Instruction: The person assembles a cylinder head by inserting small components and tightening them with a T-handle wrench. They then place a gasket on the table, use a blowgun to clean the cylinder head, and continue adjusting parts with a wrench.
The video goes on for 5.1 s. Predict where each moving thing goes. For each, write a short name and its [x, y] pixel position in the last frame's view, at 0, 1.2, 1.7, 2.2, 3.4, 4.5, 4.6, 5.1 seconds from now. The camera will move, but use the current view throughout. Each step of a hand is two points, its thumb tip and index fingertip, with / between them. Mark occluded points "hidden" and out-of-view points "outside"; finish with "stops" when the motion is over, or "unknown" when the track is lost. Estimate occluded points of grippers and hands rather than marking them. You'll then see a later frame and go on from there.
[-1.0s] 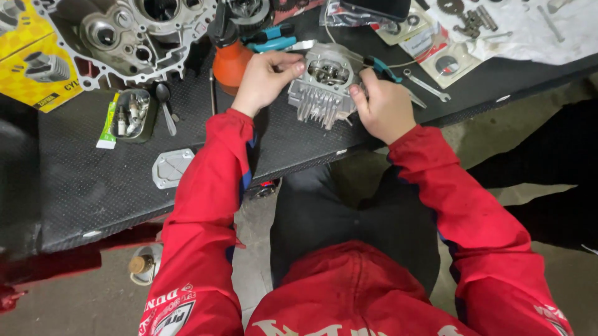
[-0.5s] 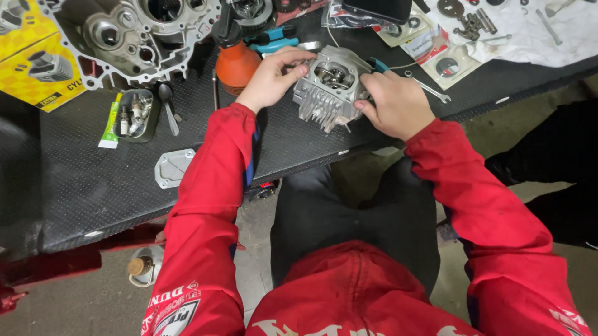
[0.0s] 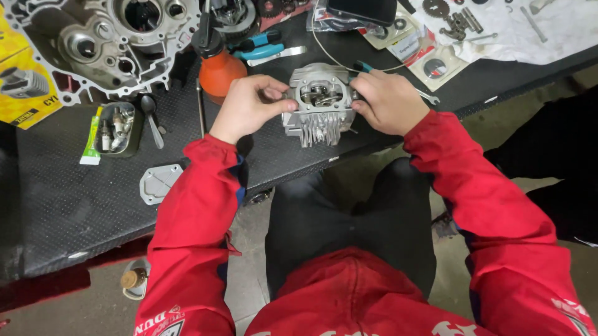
finned aluminium cylinder head: [320, 101] [348, 115] [348, 115] [372, 110] [373, 131] [334, 123] stops
long silver offset ring wrench: hidden [141, 282] [333, 216] [415, 136] [388, 158] [283, 124] [286, 118] [302, 107]
left hand: [294, 107]/[285, 92] [262, 201]/[218, 173] [341, 228]/[351, 216] [372, 137]/[378, 69] [372, 155]/[398, 111] [285, 130]/[279, 112] [287, 127]/[282, 114] [283, 131]/[277, 127]
right hand: [353, 107]/[355, 89] [365, 180]/[369, 180] [343, 190]/[311, 186] [417, 130]/[411, 139] [388, 150]/[384, 169] [324, 149]/[344, 90] [326, 145]/[344, 88] [331, 144]/[348, 91]

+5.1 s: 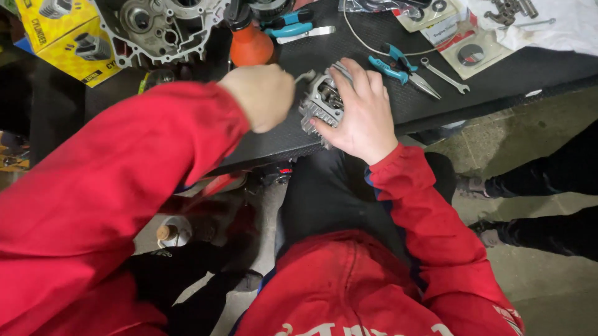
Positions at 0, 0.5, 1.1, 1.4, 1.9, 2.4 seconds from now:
finned aluminium cylinder head: [327, 103] [327, 110] [329, 110] [330, 105] [329, 106] [347, 112]
long silver offset ring wrench: [292, 84] [277, 98] [292, 91] [288, 95] [280, 97] [286, 90]
left hand: [270, 105]/[268, 102] [271, 113]/[280, 85] [278, 107]/[277, 102] [276, 116]/[274, 108] [278, 113]/[283, 89] [285, 98]/[287, 81]
right hand: [317, 123]/[333, 70] [321, 130]/[329, 73] [321, 129]/[330, 74] [320, 128]/[338, 65] [320, 128]/[338, 66] [402, 179]/[445, 147]

